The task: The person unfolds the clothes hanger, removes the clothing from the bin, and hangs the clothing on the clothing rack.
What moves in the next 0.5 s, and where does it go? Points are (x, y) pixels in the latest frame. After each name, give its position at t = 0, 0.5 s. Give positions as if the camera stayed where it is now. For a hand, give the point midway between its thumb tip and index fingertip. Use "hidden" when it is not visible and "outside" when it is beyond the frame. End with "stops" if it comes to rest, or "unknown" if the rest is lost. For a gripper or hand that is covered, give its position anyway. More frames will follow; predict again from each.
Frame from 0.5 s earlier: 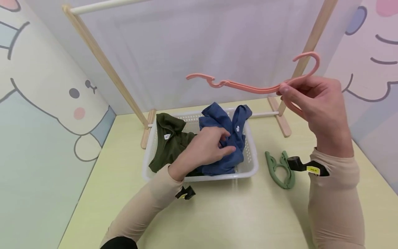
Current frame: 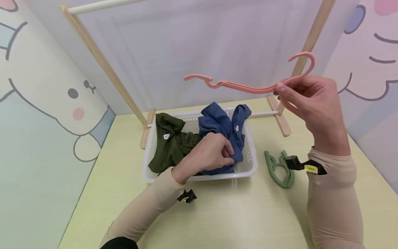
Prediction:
left hand: (235, 160) (216, 137)

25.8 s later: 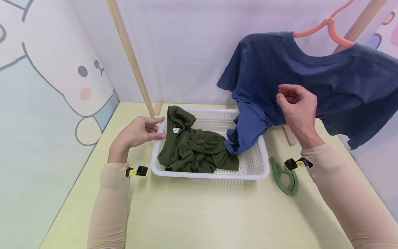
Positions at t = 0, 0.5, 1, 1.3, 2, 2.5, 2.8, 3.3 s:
right hand: (281, 90) (266, 109) (256, 119) (256, 119) (260, 116) (268, 106) (284, 86) (302, 70)

